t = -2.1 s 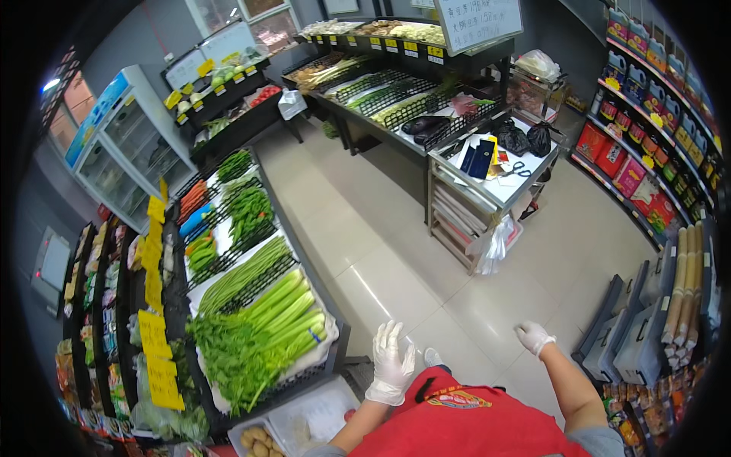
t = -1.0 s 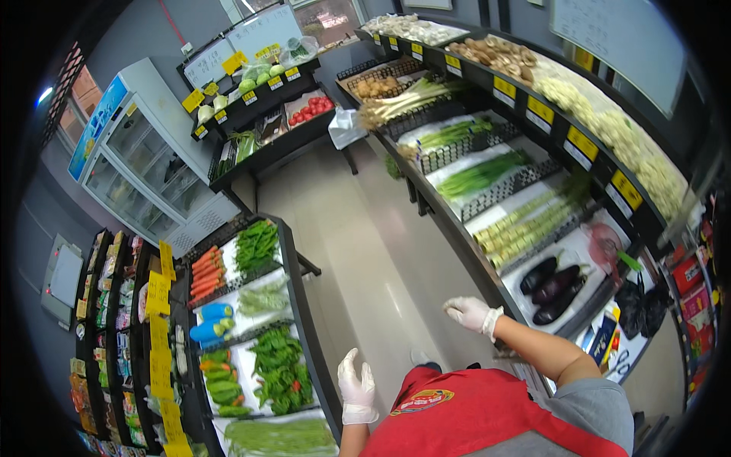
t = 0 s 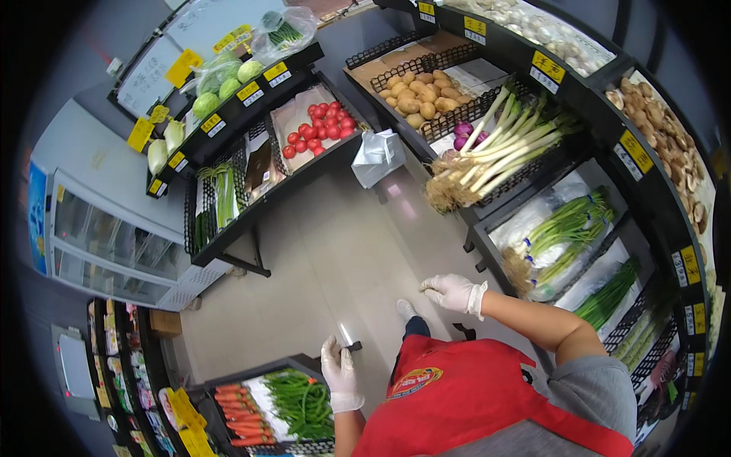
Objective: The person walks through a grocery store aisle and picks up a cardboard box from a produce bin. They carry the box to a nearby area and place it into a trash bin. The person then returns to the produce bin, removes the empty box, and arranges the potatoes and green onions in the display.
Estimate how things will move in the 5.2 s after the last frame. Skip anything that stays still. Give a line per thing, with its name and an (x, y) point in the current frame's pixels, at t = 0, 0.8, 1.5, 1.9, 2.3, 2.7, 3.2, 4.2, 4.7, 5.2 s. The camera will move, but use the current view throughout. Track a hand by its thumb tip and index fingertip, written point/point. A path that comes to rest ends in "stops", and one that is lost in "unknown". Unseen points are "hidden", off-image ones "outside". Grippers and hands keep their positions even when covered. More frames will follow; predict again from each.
left hand: (344, 352)/(331, 339) (323, 154)/(319, 145) (332, 107)/(335, 105) (364, 94)/(365, 93) (370, 89)/(371, 90) (365, 87)/(364, 88) (364, 81)/(357, 85) (357, 80)/(356, 84) (371, 89)/(369, 97) (367, 86)/(368, 87)
right hand: (427, 295)/(423, 290) (395, 154)/(394, 158) (402, 85)/(401, 86) (419, 58)/(419, 60) (441, 59)/(443, 62) (423, 67)/(426, 67) (382, 69)/(385, 68) (380, 62)/(383, 63) (381, 59)/(383, 61) (432, 52)/(432, 52)

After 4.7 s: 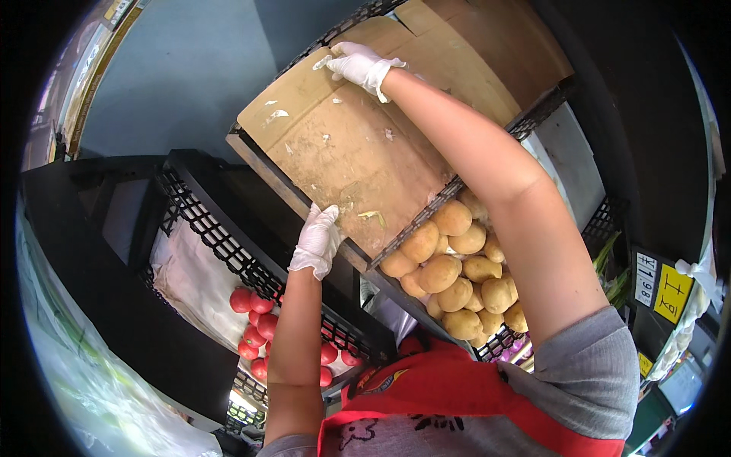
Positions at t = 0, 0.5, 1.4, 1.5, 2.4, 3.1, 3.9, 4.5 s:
flattened brown cardboard box: (394, 120) (420, 112) (415, 111) (417, 110) (418, 164) (426, 309) (500, 424) outside
left hand: (335, 204)/(322, 193) (324, 201)/(317, 178) (316, 217)/(309, 188) (317, 218)/(310, 188) (308, 298)/(294, 260) (297, 364)/(291, 335) (377, 422)/(391, 398) (504, 448)/(514, 434)
right hand: (326, 63)/(327, 56) (512, 98)/(505, 87) (534, 110)/(522, 109) (535, 106)/(517, 107) (532, 152)/(529, 137) (508, 306)/(518, 283) (485, 433)/(494, 423) outside

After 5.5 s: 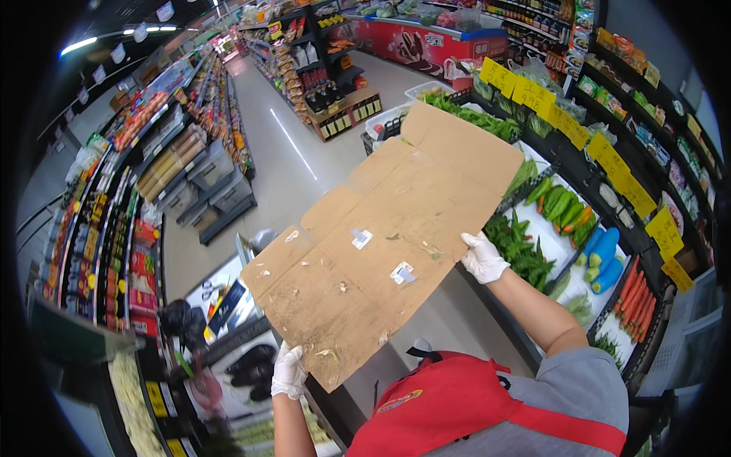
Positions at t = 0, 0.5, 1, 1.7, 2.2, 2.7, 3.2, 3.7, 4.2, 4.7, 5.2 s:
flattened brown cardboard box: (384, 234) (329, 150) (320, 110) (312, 90) (364, 68) (396, 63) (433, 63) (458, 73) (460, 81) (468, 82) (478, 79)
left hand: (302, 349)/(298, 326) (252, 225)/(255, 214) (261, 149)/(265, 149) (261, 113)/(266, 113) (314, 74)/(321, 75) (372, 54)/(381, 57) (431, 50)/(440, 55) (478, 65)/(482, 72) (500, 83)/(499, 91) (503, 87)/(507, 99) (516, 86)/(518, 90)
right hand: (462, 232)/(461, 218) (384, 153)/(387, 147) (368, 110)/(374, 108) (355, 93)/(360, 91) (380, 84)/(390, 84) (386, 82)/(396, 85) (407, 82)/(413, 87) (423, 84)/(425, 88) (423, 80)/(423, 84) (441, 74)/(442, 77) (455, 66)/(457, 68)

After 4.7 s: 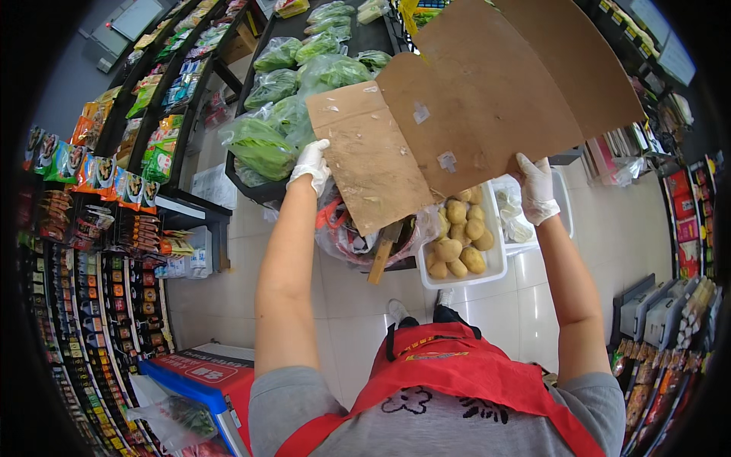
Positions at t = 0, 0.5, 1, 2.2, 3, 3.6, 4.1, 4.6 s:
flattened brown cardboard box: (459, 117) (421, 120) (384, 136) (395, 137) (401, 106) (391, 110) (403, 118) (403, 123)
left hand: (329, 137)/(329, 139) (279, 151)/(284, 141) (273, 158)/(276, 140) (274, 200)/(258, 178) (250, 193)/(234, 173) (245, 202)/(232, 182) (232, 185)/(230, 177) (267, 169)/(248, 167)
right hand: (520, 154)/(522, 141) (475, 153)/(476, 142) (421, 193)/(419, 182) (445, 204)/(444, 190) (457, 191)/(454, 179) (450, 183)/(447, 171) (466, 192)/(463, 179) (455, 204)/(453, 192)

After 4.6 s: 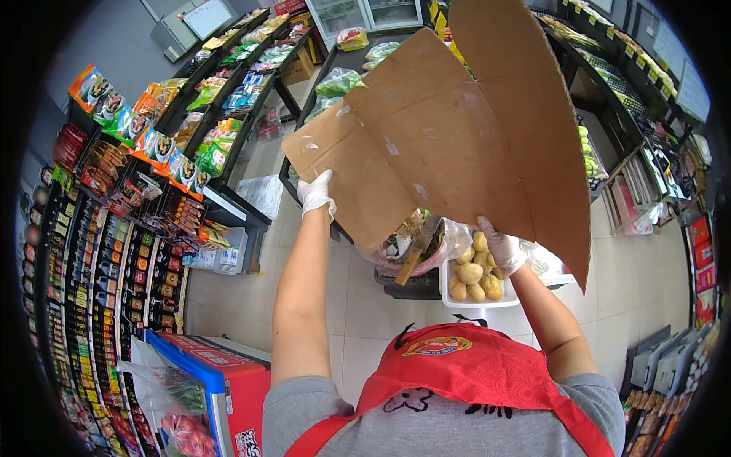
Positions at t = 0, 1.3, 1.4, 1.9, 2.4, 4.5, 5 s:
flattened brown cardboard box: (445, 149) (455, 143) (455, 144) (445, 139) (429, 140) (409, 150) (434, 136)
left hand: (332, 170)/(314, 166) (329, 198)/(332, 190) (338, 203)/(339, 194) (331, 210)/(331, 199) (325, 211)/(323, 199) (370, 212)/(366, 204) (316, 198)/(314, 188)
right hand: (480, 217)/(480, 208) (499, 200)/(498, 192) (496, 205)/(494, 196) (478, 210)/(476, 201) (460, 210)/(461, 202) unknown

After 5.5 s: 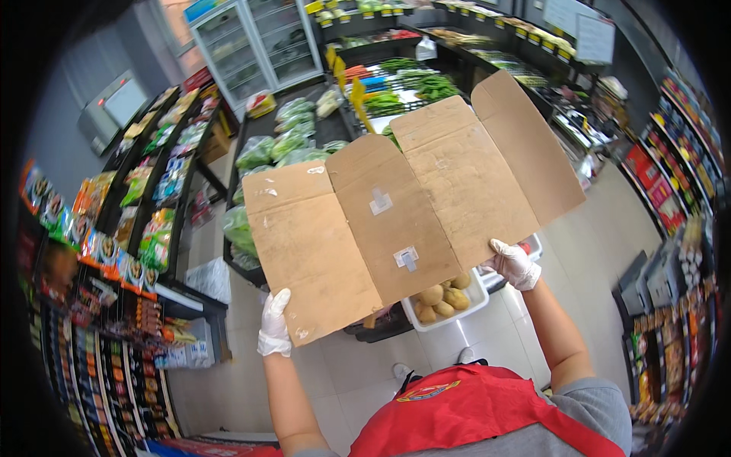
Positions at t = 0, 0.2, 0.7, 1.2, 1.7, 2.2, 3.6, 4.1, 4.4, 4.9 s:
flattened brown cardboard box: (417, 208) (476, 215) (612, 234) (637, 208) (626, 164) (576, 115) (475, 42) (453, 26) (442, 23) (435, 23)
left hand: (287, 292)/(291, 277) (337, 284)/(339, 266) (536, 243)/(531, 235) (585, 195)/(580, 192) (586, 150)/(581, 150) (554, 128)/(543, 129) (460, 48)/(454, 52) (432, 30)/(429, 33) (423, 27)/(420, 31) (413, 28)/(412, 31)
right hand: (494, 239)/(483, 230) (542, 250)/(531, 245) (635, 276)/(631, 267) (656, 246)/(654, 241) (647, 192)/(643, 189) (598, 129)/(592, 127) (495, 48)/(490, 49) (474, 33)/(472, 33) (461, 27)/(458, 28) (455, 26)/(454, 27)

